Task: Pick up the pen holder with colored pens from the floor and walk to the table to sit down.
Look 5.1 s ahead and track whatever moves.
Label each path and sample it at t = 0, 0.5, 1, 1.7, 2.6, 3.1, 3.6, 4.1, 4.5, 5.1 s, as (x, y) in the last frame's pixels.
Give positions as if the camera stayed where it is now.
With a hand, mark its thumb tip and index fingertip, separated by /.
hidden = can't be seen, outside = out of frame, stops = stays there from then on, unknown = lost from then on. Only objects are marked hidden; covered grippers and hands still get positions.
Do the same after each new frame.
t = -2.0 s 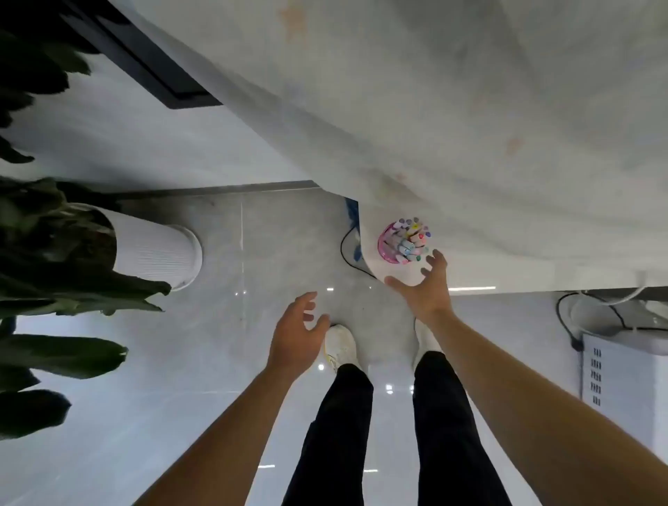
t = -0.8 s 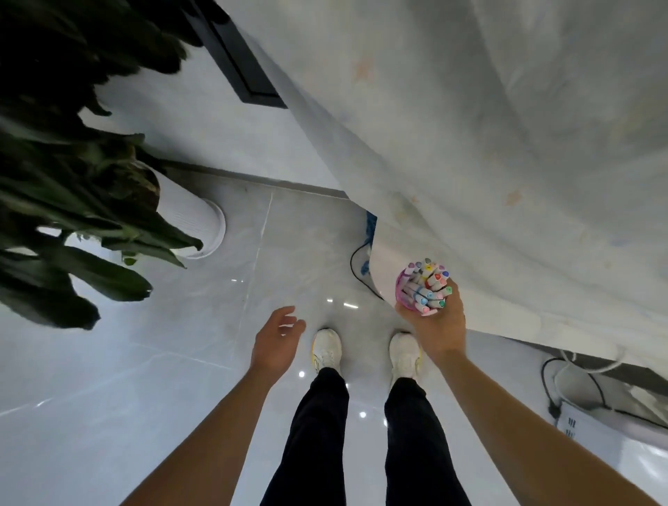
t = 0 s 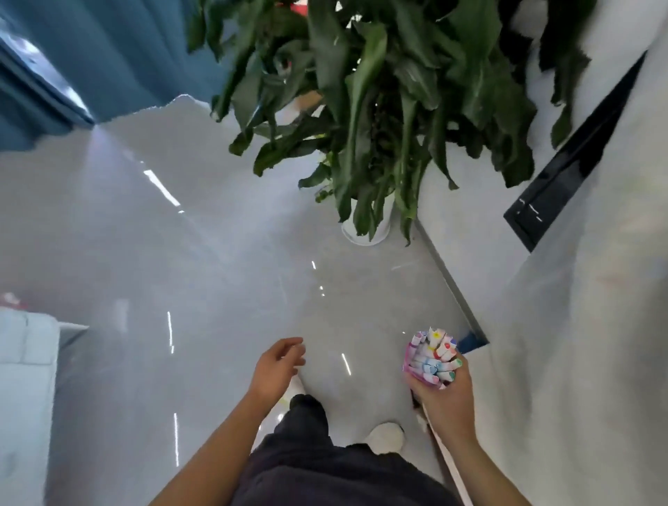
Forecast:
magenta pen holder: (428, 365) (308, 297) (211, 245) (152, 152) (51, 114) outside outside outside outside outside
bunch of white colored markers: (434, 355) (311, 284) (210, 232) (147, 142) (46, 105) outside outside outside outside outside
left hand: (298, 351)/(304, 344) (181, 338)/(186, 332) (110, 301)/(116, 295) (77, 216)/(76, 211) outside outside outside outside outside outside
right hand: (402, 377)/(428, 349) (289, 320)/(311, 282) (199, 266)/(207, 228) (146, 170)/(147, 141) (43, 126)/(51, 107) outside outside outside outside outside

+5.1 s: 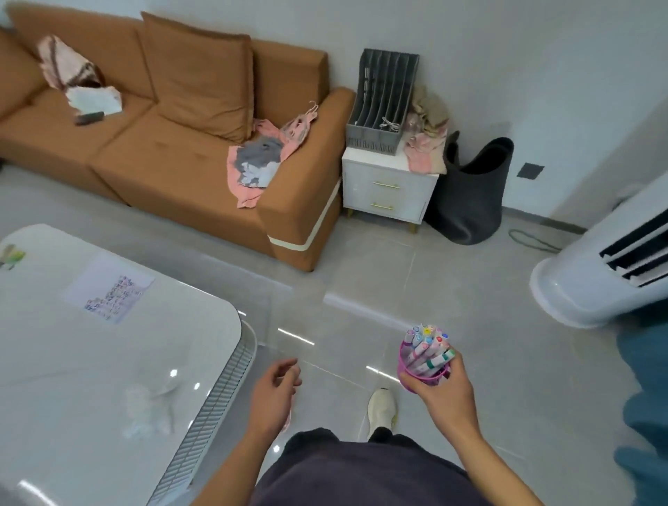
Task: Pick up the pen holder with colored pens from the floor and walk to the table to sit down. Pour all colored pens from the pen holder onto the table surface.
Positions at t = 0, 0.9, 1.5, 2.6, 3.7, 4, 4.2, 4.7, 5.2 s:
magenta pen holder: (424, 362) (296, 207) (228, 170) (115, 150) (65, 188) (92, 212) (109, 229) (140, 278) (145, 290)
bunch of white colored markers: (427, 348) (295, 198) (225, 163) (110, 148) (57, 193) (86, 218) (105, 233) (135, 285) (137, 298)
left hand: (296, 371)/(299, 365) (217, 264)/(218, 259) (174, 237)/(175, 235) (97, 214)/(94, 213) (100, 201)/(89, 207) (105, 201)/(97, 227) (111, 218)/(111, 241) (136, 269)/(140, 287) (141, 283)/(144, 298)
right hand: (398, 379)/(428, 345) (287, 225)/(295, 200) (224, 185)/(225, 163) (121, 161)/(111, 148) (87, 183)/(54, 194) (108, 202)/(77, 216) (125, 218)/(97, 232) (125, 256)/(109, 267) (127, 273)/(113, 280)

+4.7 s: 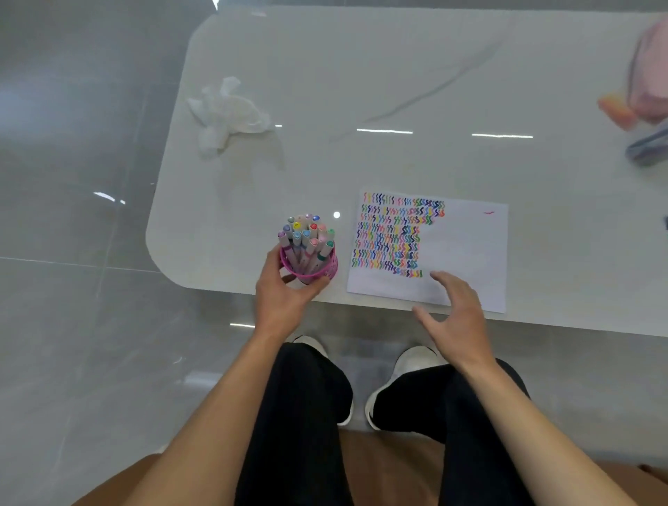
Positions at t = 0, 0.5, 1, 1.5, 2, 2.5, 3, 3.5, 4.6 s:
magenta pen holder: (309, 261) (311, 248) (313, 247) (314, 244) (313, 245) (313, 246) (317, 235) (313, 226) (297, 226)
bunch of white colored markers: (306, 242) (310, 233) (310, 240) (312, 240) (312, 236) (312, 236) (317, 224) (312, 210) (291, 212)
left hand: (332, 277)/(299, 244) (332, 262)/(303, 236) (330, 266)/(303, 235) (335, 268)/(305, 237) (339, 260)/(299, 232) (338, 253)/(292, 221) (339, 243)/(312, 210) (331, 239)/(308, 202) (317, 236)/(297, 200)
right hand: (414, 309)/(428, 275) (417, 286)/(433, 265) (420, 288)/(434, 266) (420, 288)/(434, 265) (421, 283)/(432, 263) (400, 263)/(411, 245) (336, 241)/(340, 221) (303, 229)/(332, 183) (276, 192)/(288, 189)

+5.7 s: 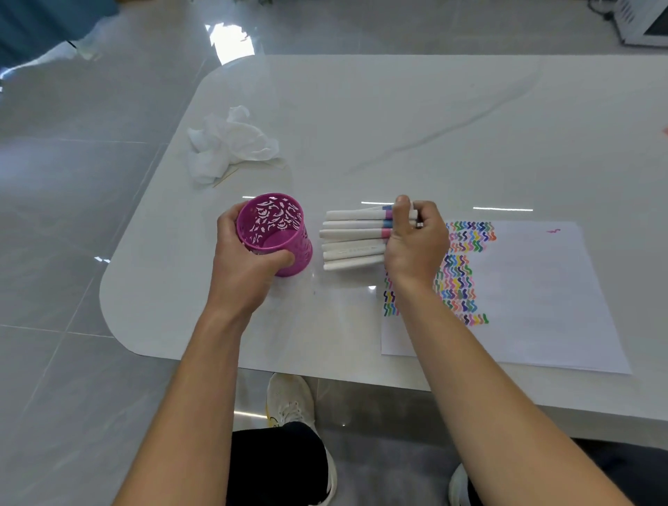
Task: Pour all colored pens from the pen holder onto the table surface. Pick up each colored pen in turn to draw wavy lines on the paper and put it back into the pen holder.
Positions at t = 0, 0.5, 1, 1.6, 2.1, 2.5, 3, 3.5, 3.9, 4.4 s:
bunch of white colored markers: (371, 237) (354, 243) (353, 245) (357, 234) stops
paper with colorful wavy lines: (498, 292) (498, 292) (509, 297) (511, 299) (516, 305) (514, 292) stops
white marker with light green band: hidden hidden hidden (372, 279) (378, 286) (383, 284) (453, 305) (482, 301) (497, 292) (505, 257)
left hand: (296, 261)/(257, 203) (292, 253)/(238, 191) (295, 249)/(238, 187) (331, 249)/(323, 199) (369, 292)/(370, 275) (373, 288)/(375, 272) (441, 285)/(421, 249) (481, 257)/(478, 237) (497, 255)/(517, 259) (503, 252)/(509, 253)
right hand: (405, 196)/(396, 214) (385, 199)/(382, 215) (385, 211)/(384, 212) (442, 237)/(439, 218) (462, 286)/(467, 267) (461, 286)/(463, 262) (453, 308)/(446, 304) (486, 277)/(487, 297) (513, 250)/(517, 251) (515, 240)/(509, 245)

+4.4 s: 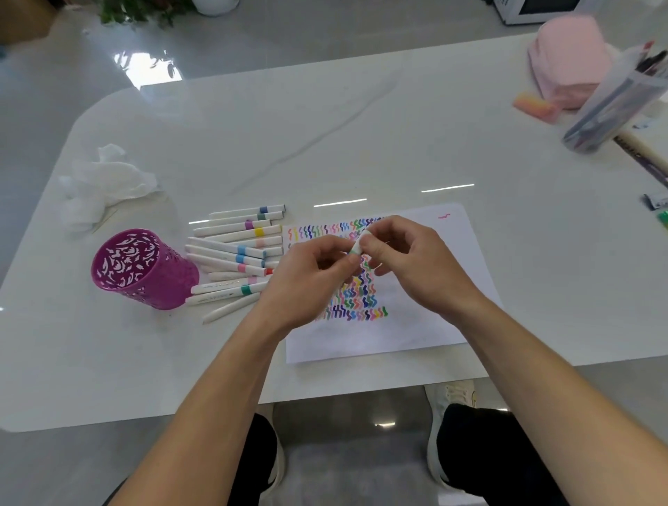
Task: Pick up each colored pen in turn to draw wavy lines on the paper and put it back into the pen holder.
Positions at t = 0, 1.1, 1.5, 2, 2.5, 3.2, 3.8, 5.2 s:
white marker with light green band: (352, 256) (382, 299) (390, 294) (412, 272) (405, 260) (421, 247) (415, 249) (429, 237)
left hand: (355, 250)/(363, 250) (365, 291)/(359, 315) (373, 279)/(361, 309) (354, 258)/(355, 282) (368, 282)/(363, 274) (366, 287)/(366, 276) (364, 288)/(364, 277) (365, 281)/(364, 271)
right hand: (365, 237)/(363, 242) (364, 303)/(378, 305) (372, 293)/(379, 303) (394, 271)/(404, 272) (419, 253)/(396, 242) (404, 241)/(415, 243) (399, 243)/(412, 248) (408, 230)/(418, 225)

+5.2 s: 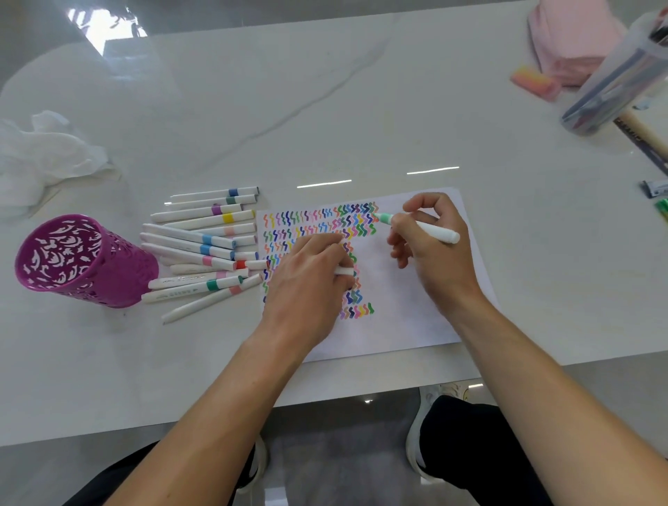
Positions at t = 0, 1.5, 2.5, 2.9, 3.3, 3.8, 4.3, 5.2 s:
white marker with light green band: (420, 227) (377, 218) (248, 232) (73, 233) (16, 241) (83, 250) (82, 255) (82, 255)
left hand: (348, 275)/(346, 263) (329, 235)/(336, 225) (239, 234)/(236, 227) (38, 206)/(32, 184) outside/(10, 204) (94, 253)/(80, 226) (204, 258)/(215, 246) (239, 274)/(237, 266)
right hand: (396, 219)/(407, 212) (364, 214)/(361, 226) (328, 234)/(329, 235) (318, 247)/(315, 241) (316, 246)/(313, 239) (318, 246)/(313, 240) (325, 247)/(319, 239) (330, 247)/(324, 239)

